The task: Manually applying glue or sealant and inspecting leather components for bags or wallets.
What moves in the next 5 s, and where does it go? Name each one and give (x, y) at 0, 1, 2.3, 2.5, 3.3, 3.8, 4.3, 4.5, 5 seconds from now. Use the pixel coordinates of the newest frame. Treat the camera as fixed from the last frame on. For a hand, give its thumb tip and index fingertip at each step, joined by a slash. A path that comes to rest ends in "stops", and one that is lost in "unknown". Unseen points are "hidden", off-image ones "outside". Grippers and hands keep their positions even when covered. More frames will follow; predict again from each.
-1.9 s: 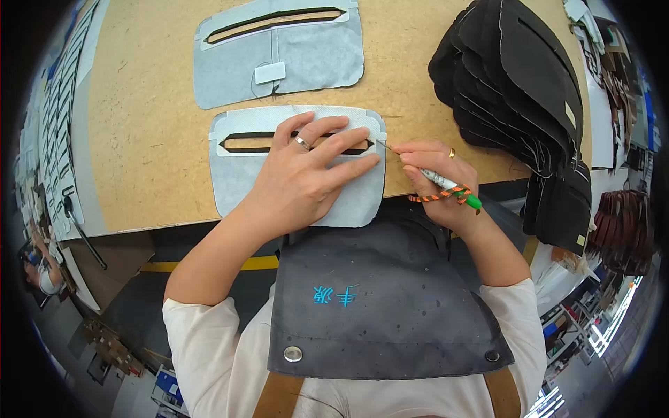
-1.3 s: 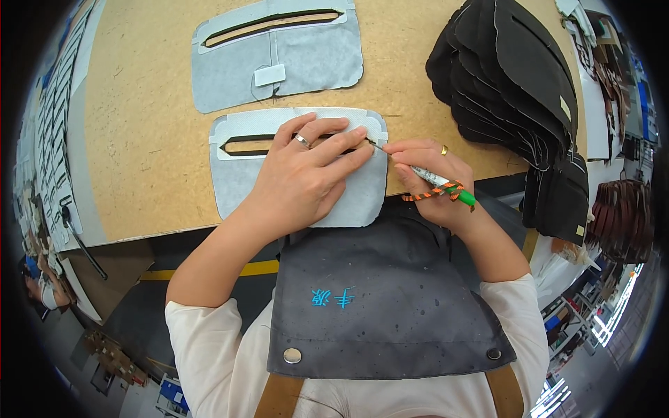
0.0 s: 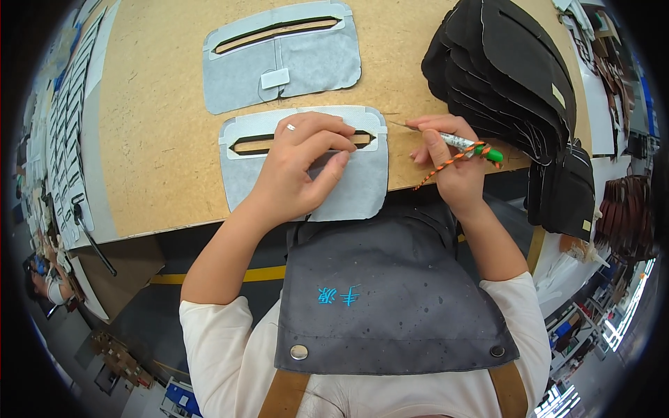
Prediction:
awl with green tip and orange cord: (456, 140) (471, 162) (432, 127) (432, 130) (444, 191) (439, 182) (460, 142) (457, 140) (434, 129)
slotted leather panel, black with grey back: (303, 165) (307, 164) (311, 122) stops
left hand: (337, 161)/(347, 148) (310, 128)/(312, 108) (347, 177)/(360, 167) (348, 175)/(362, 167) (348, 175)/(367, 166) (348, 179)/(370, 162) (348, 175)/(371, 151) (346, 168)/(365, 136) (349, 178)/(368, 166)
right hand: (425, 134)/(419, 128) (438, 156)/(432, 156) (399, 135)/(395, 142) (400, 139)/(398, 145) (407, 183)/(413, 176) (403, 176)/(403, 168) (432, 136)/(423, 137) (424, 140)/(416, 141) (401, 140)/(399, 146)

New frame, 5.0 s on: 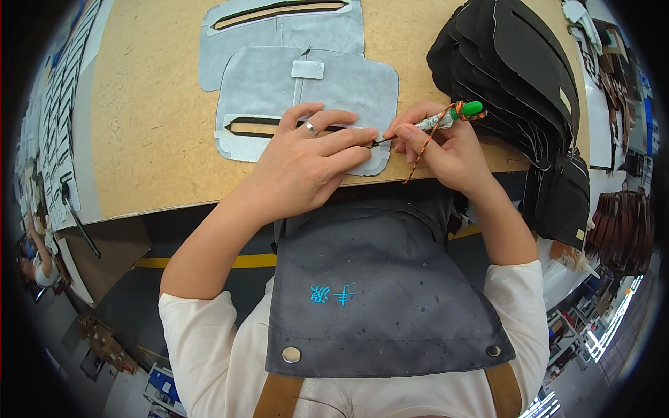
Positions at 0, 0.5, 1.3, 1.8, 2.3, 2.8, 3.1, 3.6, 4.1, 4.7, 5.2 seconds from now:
awl with green tip and orange cord: (435, 121) (429, 208) (467, 177) (442, 85) (435, 77) (440, 74) (421, 76) (619, 134) (579, 207) (548, 230) (542, 246)
slotted leather panel, black with grey back: (306, 109) (306, 107) (325, 142) (314, 104) (315, 101) (321, 94) (306, 89) (551, 62) (521, 49) stops
small stack of black leather panels: (558, 203) (558, 203) (558, 203) (558, 203) (558, 203) (558, 203) (558, 203) (558, 203) (554, 179) (554, 186) (563, 200)
left hand: (342, 166)/(364, 154) (337, 159)/(364, 146) (249, 175)/(247, 116) (229, 92)/(221, 62) (222, 87)/(216, 63) (224, 81)/(218, 65) (212, 81)/(207, 65) (418, 5)/outside (513, 162)/(498, 160) (562, 194)/(554, 190) (557, 212)/(559, 199)
right hand: (400, 130)/(397, 136) (397, 194)/(403, 188) (435, 151)/(440, 149) (409, 57)/(405, 71) (401, 55)/(399, 66) (405, 53)/(404, 63) (397, 60)/(401, 53) (617, 106)/(612, 94) (584, 197)/(588, 193) (562, 221)/(565, 208) (560, 238)/(566, 221)

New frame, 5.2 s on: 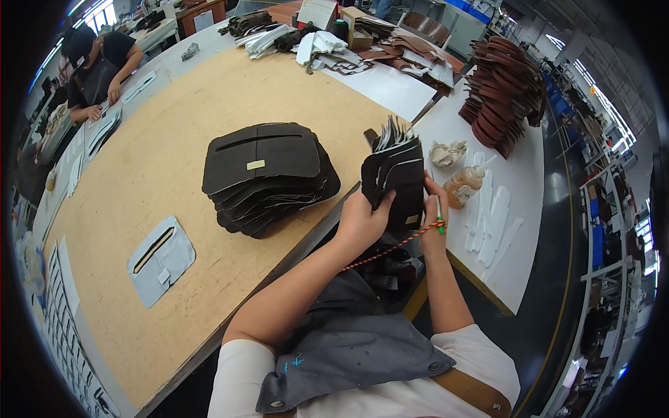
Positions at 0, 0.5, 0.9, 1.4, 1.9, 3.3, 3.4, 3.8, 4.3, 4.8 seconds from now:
awl with green tip and orange cord: (439, 214) (386, 177) (341, 148) (370, 160) stops
large stack of black leather panels: (270, 183) (270, 183) (270, 183) (270, 183) (270, 200) (281, 172) (280, 174) (277, 200) (243, 196) (263, 146)
small stack of black leather panels: (395, 178) (380, 125) (260, 156) (267, 150) (250, 155) (313, 127) (311, 129) (272, 145) (263, 150) (301, 81)
left hand: (391, 193)/(387, 184) (341, 134)/(332, 107) (211, 168)/(211, 159) (222, 155)/(215, 148) (207, 188)/(229, 190) (249, 166)/(257, 166) (252, 175)/(255, 177) (226, 172)/(241, 167) (210, 165)/(230, 165) (185, 110)/(219, 88)
right hand: (427, 197)/(424, 180) (423, 125)/(410, 113) (320, 140)/(324, 135) (355, 96)/(349, 79) (266, 142)/(257, 131) (331, 118)/(316, 114) (331, 120)/(316, 116) (318, 131)/(305, 122) (296, 137)/(286, 124) (379, 103)/(367, 76)

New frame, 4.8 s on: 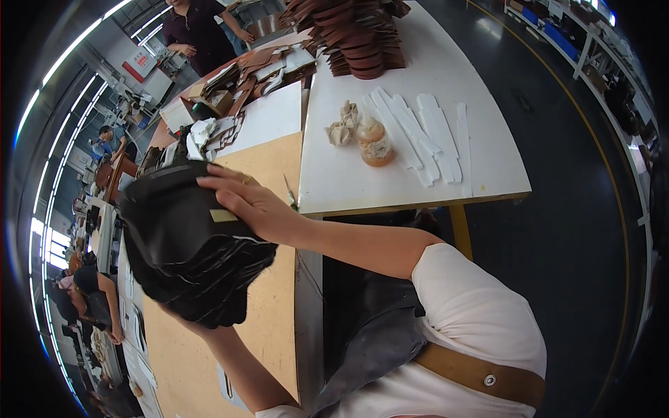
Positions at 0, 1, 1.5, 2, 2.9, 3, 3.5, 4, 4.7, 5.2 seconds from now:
awl with green tip and orange cord: (291, 195) (291, 195) (291, 195) (291, 195) (291, 195) (291, 195) (291, 195) (283, 183) (273, 167) (247, 291)
slotted leather panel, black with grey back: (227, 385) (227, 385) (227, 385) (227, 385) (227, 385) (227, 385) (227, 385) (227, 385) (237, 380) (241, 372)
large stack of black leather panels: (204, 280) (470, 65) (443, 85) (441, 78) (438, 81) (438, 81) (438, 81) (438, 81) (438, 81) hidden
small stack of black leather panels: (188, 214) (457, 24) (436, 58) (436, 52) (433, 52) (433, 52) (433, 52) (433, 52) (433, 52) hidden
bunch of white strips: (420, 136) (420, 136) (420, 136) (418, 131) (379, 134) (377, 132) (389, 141) (389, 141) hidden hidden
left hand: (156, 298)/(160, 265) (422, 46)/(445, 43) (398, 82)/(405, 83) (469, 181)/(474, 169) (394, 179)/(388, 163) (393, 180)/(388, 165) (372, 407)/(416, 348) outside (235, 369)/(230, 364) unknown
right hand: (220, 199)/(203, 182) (490, 17)/(483, 9) (425, 65)/(427, 51) (465, 65)/(467, 56) (383, 145)/(385, 124) (384, 145)/(385, 125) (358, 208)/(344, 205) (272, 241)/(265, 234) (260, 174)/(258, 174) (243, 296)/(238, 297)

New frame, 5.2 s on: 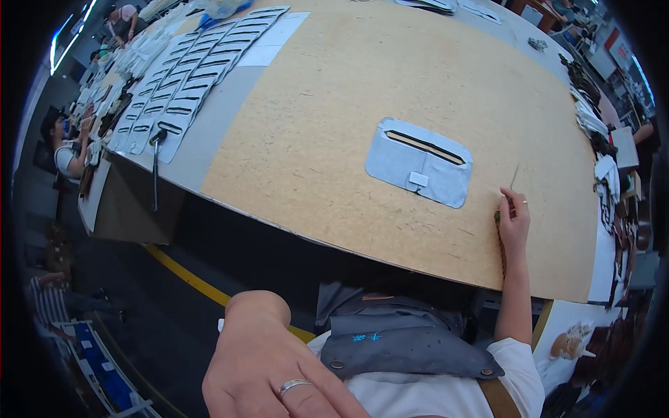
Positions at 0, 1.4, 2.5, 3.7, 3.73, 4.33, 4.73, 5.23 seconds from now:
awl with green tip and orange cord: (505, 204) (516, 224) (515, 213) (519, 230) (518, 227) (515, 228) (521, 231) (521, 236)
bunch of grey slotted leather panels: (172, 134) (241, 122) (230, 110) (214, 145) stops
bunch of grey slotted leather panels: (199, 84) (199, 84) (199, 84) (275, 81) (295, 121) stops
bunch of grey slotted leather panels: (230, 47) (230, 47) (230, 47) (230, 47) (230, 47) (220, 48) (289, 89) (289, 89)
left hand: outside (245, 106)/(245, 108) (234, 96)/(226, 94) (265, 58)/(278, 62) (263, 54)/(271, 55) (236, 48)/(237, 40) (273, 40)/(275, 40) (266, 28)/(262, 26)
right hand: (504, 199)/(503, 191) (520, 213)/(517, 210) (518, 202)/(515, 198) (520, 219)/(517, 217) (520, 218)/(517, 215) (519, 217)/(516, 215) (523, 222)/(521, 219) (523, 224)/(522, 222)

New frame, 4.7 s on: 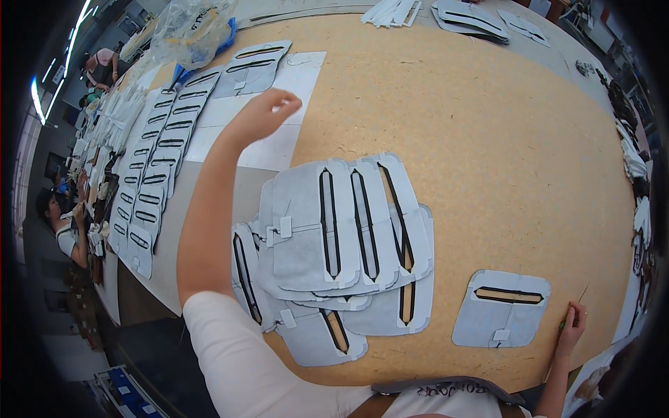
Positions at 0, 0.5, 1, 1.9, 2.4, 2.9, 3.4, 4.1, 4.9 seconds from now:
awl with green tip and orange cord: (569, 316) (568, 320) (575, 302) (559, 355) (559, 354) (557, 354) (543, 374) (541, 383) (544, 379)
slotted leather panel, black with grey back: (502, 309) (502, 309) (502, 309) (498, 297) (494, 361) stops
bunch of grey slotted leather panels: (253, 67) (254, 71) (435, 318) (447, 332) stops
left hand: (295, 113)/(297, 108) (276, 75)/(269, 70) (372, 316)/(398, 298) (517, 296)/(518, 291) (510, 364)/(516, 359) (510, 367)/(517, 364) (507, 364)/(515, 364) (505, 365)/(515, 364) (504, 366)/(520, 363)
right hand: (573, 311)/(571, 308) (573, 315)/(572, 311) (577, 300)/(578, 293) (559, 353)/(557, 344) (554, 351)/(542, 352) (551, 350)/(540, 355) (532, 371)/(530, 371) (530, 379)/(533, 374) (535, 373)/(536, 369)

